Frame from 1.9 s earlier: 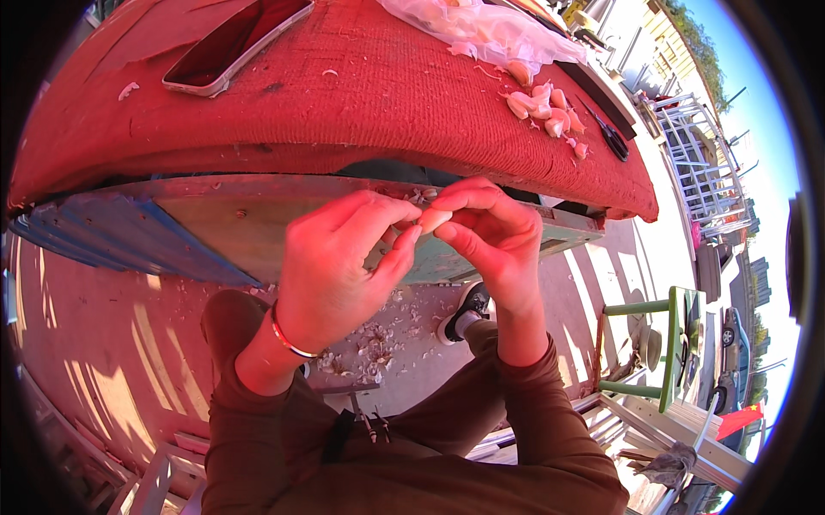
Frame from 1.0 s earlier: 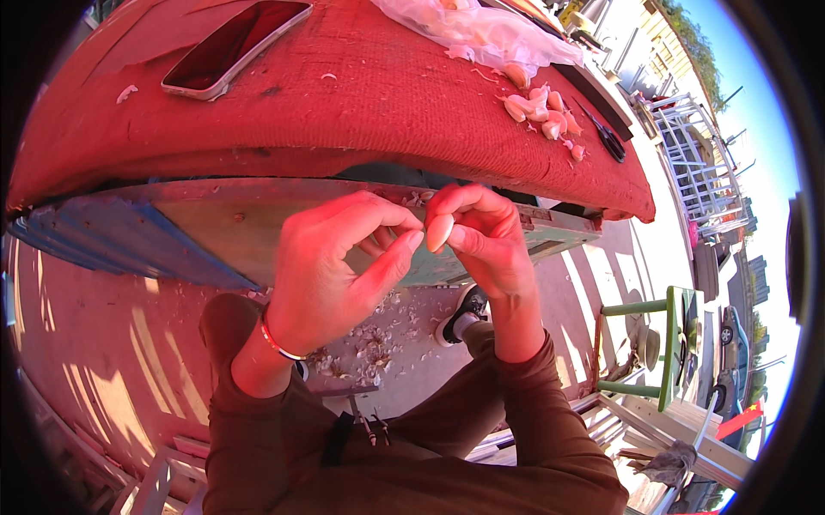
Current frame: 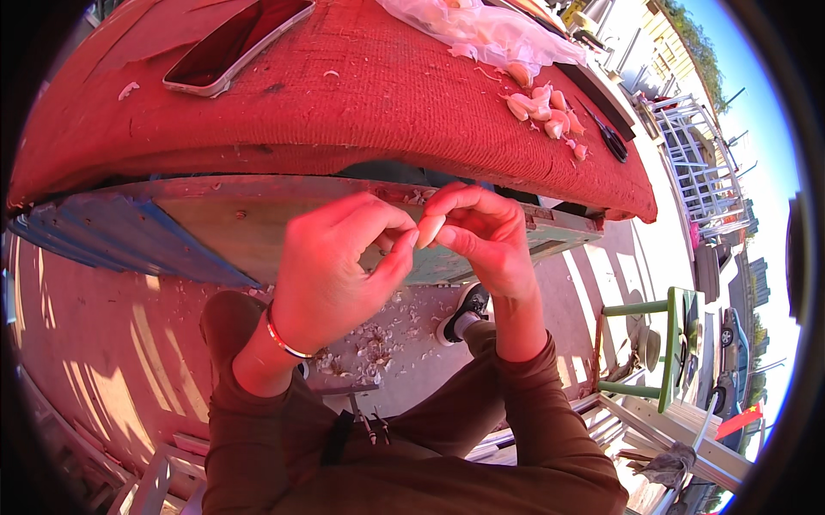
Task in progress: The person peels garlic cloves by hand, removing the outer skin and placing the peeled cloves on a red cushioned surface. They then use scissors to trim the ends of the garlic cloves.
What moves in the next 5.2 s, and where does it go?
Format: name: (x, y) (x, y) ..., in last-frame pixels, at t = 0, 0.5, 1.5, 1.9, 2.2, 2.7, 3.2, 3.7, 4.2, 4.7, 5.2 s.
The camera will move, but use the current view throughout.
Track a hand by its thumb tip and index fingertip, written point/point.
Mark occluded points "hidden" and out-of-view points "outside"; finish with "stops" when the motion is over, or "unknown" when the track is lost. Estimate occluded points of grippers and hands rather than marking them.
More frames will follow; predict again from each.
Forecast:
plump pale garlic clove: (431, 229) (441, 233) (429, 214) (433, 216) (435, 223) (432, 241) (431, 244) (429, 244) (427, 247) (559, 57) hidden
left hand: (404, 238)/(399, 231) (398, 231)/(403, 212) (415, 223)/(415, 206) (409, 227)/(416, 206) (409, 226)/(418, 209) (410, 234)/(415, 222) (412, 240)/(417, 226) (409, 240)/(414, 229) (402, 233)/(410, 223) (379, 219)/(399, 216) (364, 208)/(378, 203)
right hand: (439, 238)/(432, 210) (451, 239)/(444, 213) (438, 228)/(436, 192) (443, 219)/(436, 196) (447, 220)/(434, 206) (441, 231)/(430, 225) (439, 233)/(429, 226) (438, 233)/(428, 227) (436, 235)/(426, 228) (576, 55)/(565, 45) (552, 37)/(553, 37)

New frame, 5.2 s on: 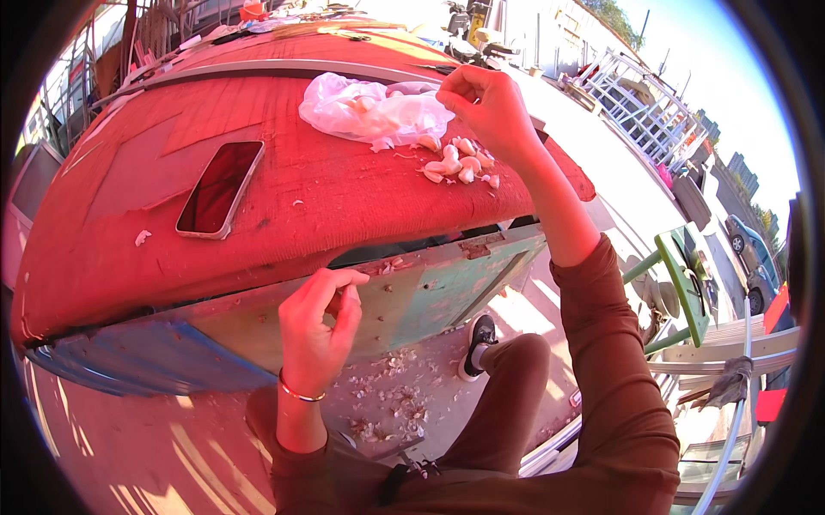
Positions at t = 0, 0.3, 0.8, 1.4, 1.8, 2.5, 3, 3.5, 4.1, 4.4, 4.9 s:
small slender garlic clove: hidden hidden (440, 114) (416, 296) (413, 289) (404, 299) (406, 299) (415, 287) (413, 295) (415, 293) (419, 279)
left hand: (351, 287)/(359, 281) (359, 284)/(362, 278) (372, 284)/(375, 276) (406, 300)/(399, 289) (398, 296)/(398, 289) (391, 304)/(391, 301) (389, 303)/(388, 299) (400, 298)/(396, 293) (403, 301)/(402, 295) (408, 296)/(404, 295) (395, 300)/(388, 300)
right hand: (443, 96)/(444, 95) (447, 161)/(442, 158) (439, 126)/(440, 118) (423, 309)/(422, 291) (417, 295)/(414, 276) (415, 302)/(408, 288) (412, 305)/(405, 288) (422, 294)/(409, 277) (414, 308)/(408, 289) (419, 303)/(412, 287) (429, 281)/(414, 269)

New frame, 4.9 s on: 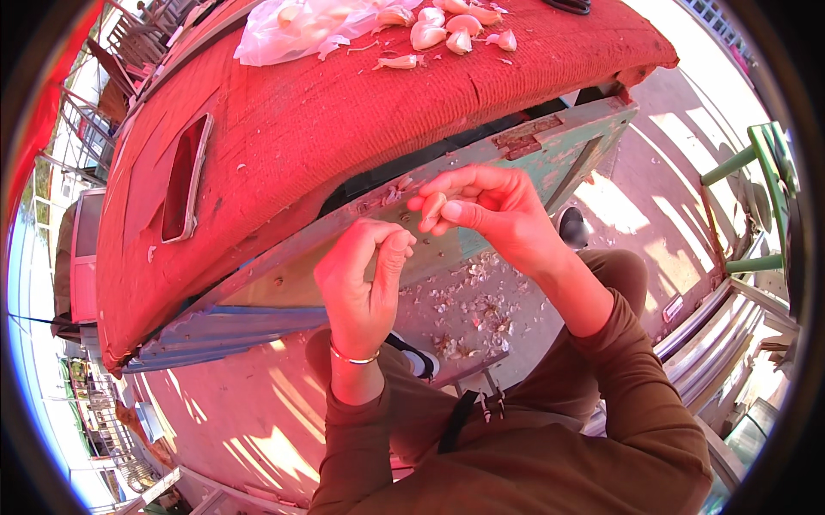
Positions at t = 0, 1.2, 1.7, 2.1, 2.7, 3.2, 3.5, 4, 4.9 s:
small slender garlic clove: (433, 206) (425, 215) (420, 217) (423, 219) (423, 230) (426, 234) (425, 226) stops
left hand: (409, 236)/(400, 238) (415, 229)/(401, 214) (405, 225)/(398, 216) (405, 224)/(401, 218) (404, 233)/(403, 222) (407, 240)/(405, 231) (406, 234)/(403, 228) (414, 227)/(406, 227) (417, 246)/(415, 237)
right hand: (447, 206)/(424, 193) (440, 221)/(420, 201) (431, 227)/(415, 207) (431, 227)/(422, 208) (434, 232)/(422, 220) (434, 237)/(420, 224) (436, 228)/(413, 206) (438, 224)/(427, 213) (435, 226)/(432, 220)

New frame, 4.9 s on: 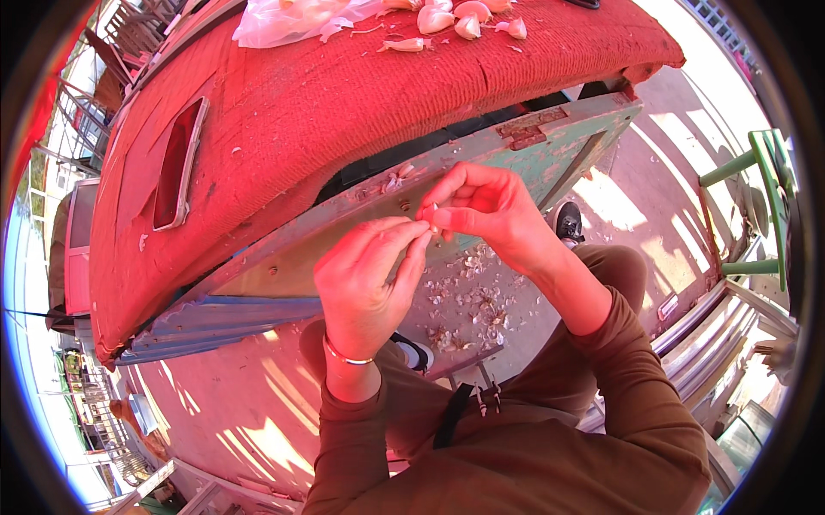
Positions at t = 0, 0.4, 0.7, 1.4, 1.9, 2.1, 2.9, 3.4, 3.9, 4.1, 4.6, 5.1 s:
left hand: (418, 235)/(416, 226) (418, 232)/(418, 223) (415, 224)/(413, 221) (382, 230)/(376, 235) (420, 236)/(417, 223) (413, 234)/(412, 223) (393, 215)/(383, 215) (418, 226)/(408, 212) (409, 223)/(405, 215) (403, 225)/(403, 217) (399, 222)/(395, 221) (416, 231)/(409, 220)
right hand: (437, 214)/(434, 209) (439, 217)/(436, 206) (435, 214)/(422, 200) (441, 211)/(422, 208) (439, 212)/(429, 208) (439, 213)/(430, 209) (443, 217)/(419, 214) (433, 225)/(415, 214) (429, 222)/(424, 207) (428, 224)/(425, 208) (446, 227)/(437, 204) (441, 231)/(432, 209)

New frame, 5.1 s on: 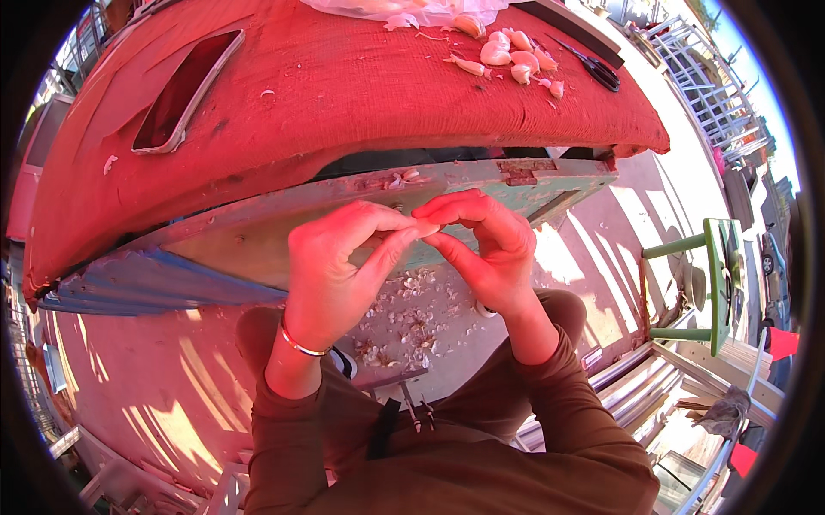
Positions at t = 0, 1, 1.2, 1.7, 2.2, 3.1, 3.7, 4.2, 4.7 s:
left hand: (409, 234)/(406, 221) (402, 223)/(407, 208) (397, 220)/(401, 207) (399, 224)/(402, 216) (405, 228)/(400, 219) (401, 226)/(401, 220) (389, 221)/(387, 209) (409, 230)/(408, 214) (409, 230)/(409, 219)
right hand: (429, 239)/(430, 217) (423, 229)/(430, 214) (422, 233)/(430, 218) (421, 235)/(432, 220) (419, 233)/(432, 222) (431, 233)/(424, 206) (436, 219)/(425, 204) (442, 215)/(431, 199) (436, 221)/(422, 208)

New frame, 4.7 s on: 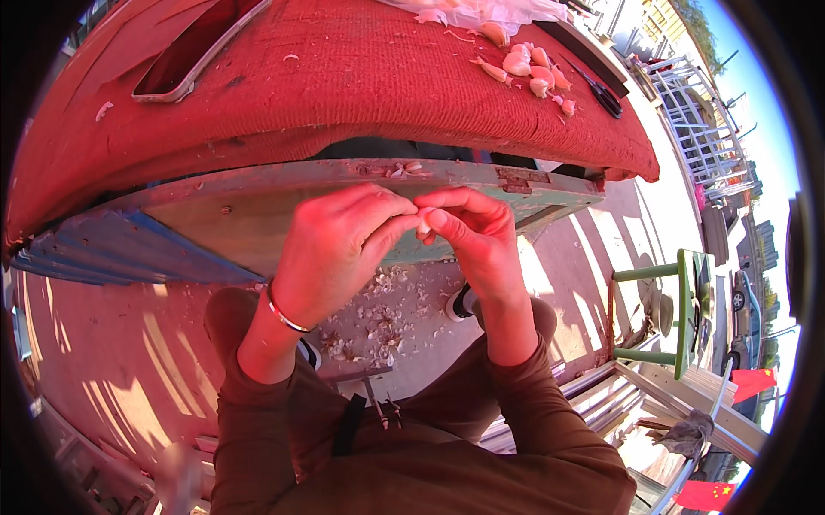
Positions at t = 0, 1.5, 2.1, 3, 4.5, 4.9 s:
left hand: (404, 221)/(406, 210) (409, 212)/(416, 192) (408, 217)/(419, 196) (408, 214)/(410, 197) (412, 220)/(418, 207) (411, 215)/(417, 197)
right hand: (432, 215)/(419, 201) (426, 222)/(428, 189) (429, 222)/(427, 194) (441, 211)/(434, 196) (437, 214)/(434, 212) (444, 208)/(436, 207)

